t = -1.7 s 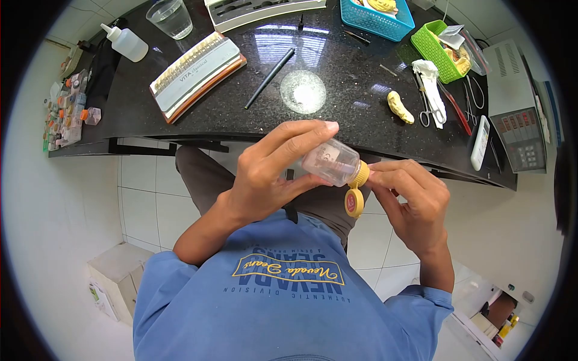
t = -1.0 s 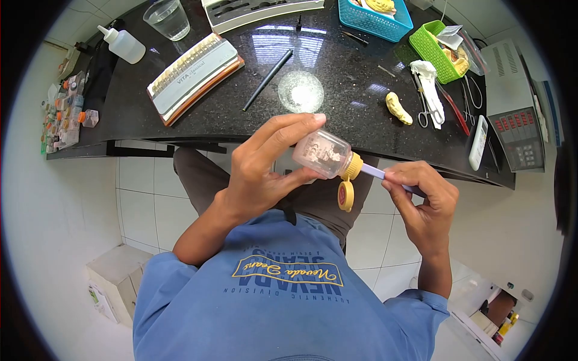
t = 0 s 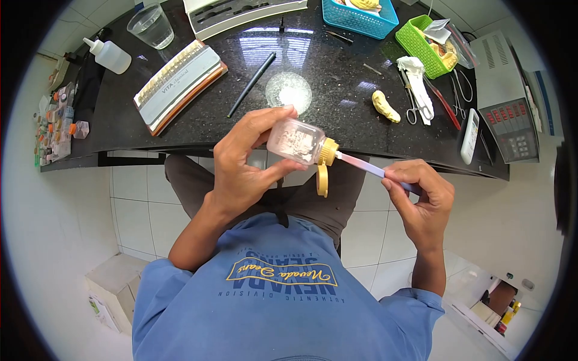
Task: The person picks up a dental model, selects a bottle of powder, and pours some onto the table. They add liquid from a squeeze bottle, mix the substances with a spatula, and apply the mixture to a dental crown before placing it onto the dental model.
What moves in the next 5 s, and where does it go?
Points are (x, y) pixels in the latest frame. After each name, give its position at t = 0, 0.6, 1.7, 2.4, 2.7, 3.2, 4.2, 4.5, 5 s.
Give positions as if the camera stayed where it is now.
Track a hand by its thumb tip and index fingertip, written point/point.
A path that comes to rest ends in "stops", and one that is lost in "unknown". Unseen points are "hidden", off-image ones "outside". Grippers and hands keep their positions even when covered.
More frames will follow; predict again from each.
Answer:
clear powder bottle with yellow cap: (300, 143) (251, 132) (307, 165) (298, 155) (282, 144) (258, 135) (324, 81) (326, 81) (331, 101)
pink and purple spatula: (376, 171) (367, 148) (337, 174) (352, 171) (361, 168) (371, 147) (402, 129) (379, 77) (377, 112)
left hand: (305, 167)/(291, 109) (264, 154)/(232, 103) (295, 186)/(284, 133) (292, 181)/(276, 126) (286, 172)/(261, 113) (273, 161)/(240, 107) (333, 98)/(320, 67) (333, 102)/(321, 67) (324, 116)/(329, 76)
right hand: (384, 180)/(386, 172) (374, 155)/(376, 152) (342, 181)/(340, 174) (359, 180)/(359, 171) (370, 176)/(374, 170) (378, 154)/(380, 147) (398, 138)/(404, 127) (387, 92)/(390, 76) (390, 120)/(389, 110)

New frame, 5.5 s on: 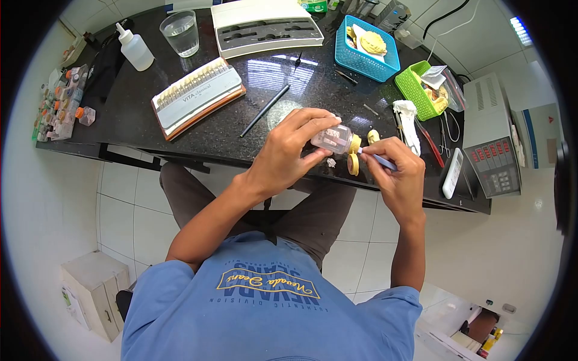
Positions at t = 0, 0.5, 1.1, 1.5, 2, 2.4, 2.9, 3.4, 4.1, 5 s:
clear powder bottle with yellow cap: (335, 138) (330, 136) (315, 122) (322, 120) (332, 120) (331, 115) (325, 116) stops
pink and purple spatula: (365, 153) (383, 163) (362, 182) (378, 156) (352, 83) (398, 98) (427, 147) (363, 184) (381, 179) (391, 186)
white squeeze bottle: (135, 51) (135, 51) (135, 51) (135, 51) (135, 51) (135, 51) (137, 49) (160, 126) (285, 184) (287, 183)
left hand: (327, 154)/(339, 122) (326, 152)/(336, 121) (320, 139)/(318, 111) (324, 139)/(319, 111) (324, 137)/(326, 100) (327, 136)/(323, 75) (144, 44)/(119, 39) (170, 132)/(151, 99) (291, 198)/(292, 160) (297, 198)/(294, 158)
right hand: (366, 156)/(369, 151) (388, 169)/(392, 166) (370, 189)/(372, 186) (365, 172)/(383, 158) (342, 97)/(359, 82) (395, 114)/(401, 105) (423, 162)/(426, 146) (371, 195)/(371, 180) (382, 188)/(386, 175) (389, 193)/(392, 182)

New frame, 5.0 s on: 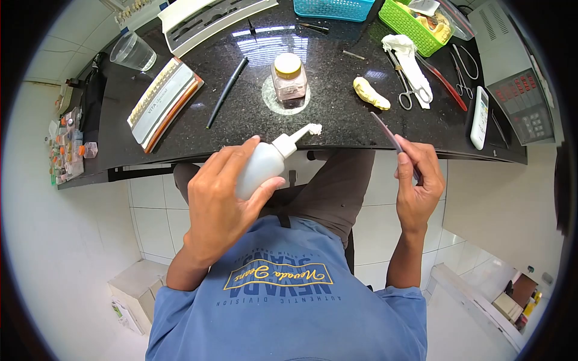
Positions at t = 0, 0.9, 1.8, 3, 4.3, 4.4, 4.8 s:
pink and purple spatula: (396, 144) (340, 147) (344, 148) (344, 147) (347, 153) (349, 147) (349, 145)
white squeeze bottle: (263, 165) (209, 178) (91, 133) (101, 125) stops
left hand: (275, 180)/(257, 137) (225, 187)/(196, 152) (90, 130)/(80, 131) (100, 123)/(91, 125) stops
right hand: (397, 154)/(397, 139) (354, 166)/(344, 146) (358, 168)/(348, 148) (360, 167)/(349, 145) (364, 165)/(350, 148) (364, 163)/(352, 145) (363, 162)/(352, 143)

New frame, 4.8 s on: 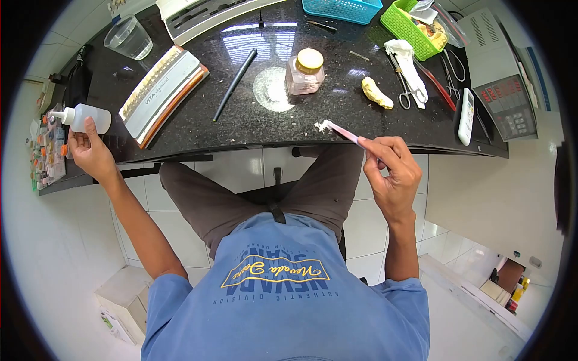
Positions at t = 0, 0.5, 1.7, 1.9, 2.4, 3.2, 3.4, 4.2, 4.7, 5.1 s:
pink and purple spatula: (358, 141) (355, 142) (350, 150) (351, 149) (360, 144) (354, 145) (354, 147) (360, 147) (363, 141) (359, 144)
right hand: (369, 157)/(361, 138) (368, 158)/(360, 139) (356, 168)/(354, 150) (358, 165)/(356, 147) (366, 154)/(361, 137) (364, 162)/(358, 142) (365, 162)/(358, 142) (367, 162)/(362, 143) (373, 155)/(366, 135) (370, 160)/(363, 138)

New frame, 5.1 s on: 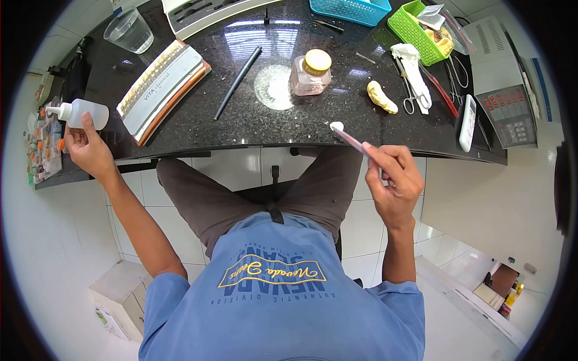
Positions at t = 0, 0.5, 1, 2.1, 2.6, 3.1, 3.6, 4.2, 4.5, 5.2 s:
pink and purple spatula: (362, 149) (364, 150) (361, 151) (362, 152) (362, 152) (373, 146) (363, 108) stops
white tissue: (413, 74) (413, 74) (413, 74) (413, 74) (413, 74) (413, 74) (413, 74) (413, 74) (418, 70) (451, 222)
right hand: (372, 164)/(367, 143) (369, 163)/(368, 144) (366, 163)/(365, 145) (366, 163)/(364, 144) (368, 163)/(366, 145) (377, 155)/(375, 139) (400, 108)/(406, 98) (428, 70)/(431, 64) (437, 80)/(439, 76) (463, 225)/(463, 219)

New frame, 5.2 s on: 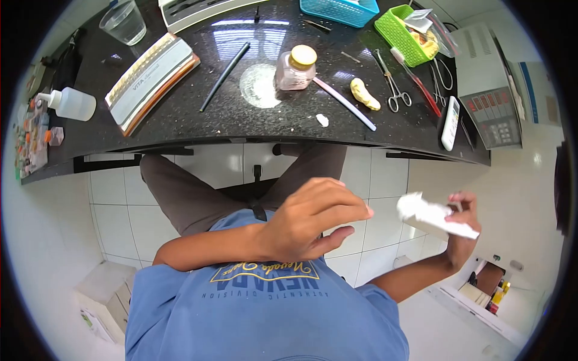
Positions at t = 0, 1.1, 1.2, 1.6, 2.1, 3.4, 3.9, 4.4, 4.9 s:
white tissue: (433, 217) (335, 126) (335, 128) (333, 129) (400, 130) (425, 105) stops
left hand: (344, 223)/(364, 207) (289, 213)/(297, 200) (287, 212)/(295, 199) (285, 212)/(293, 200) (281, 213)/(287, 201) (268, 199)/(261, 191) (300, 187)/(291, 187) (325, 190)/(312, 191) (322, 190)/(312, 192)
right hand: (446, 219)/(446, 212) (329, 150)/(328, 117) (327, 152)/(325, 117) (326, 152)/(321, 117) (421, 116)/(430, 97) (340, 161)/(360, 149) (376, 160)/(390, 153) (505, 183)/(505, 178) (527, 125)/(526, 110)

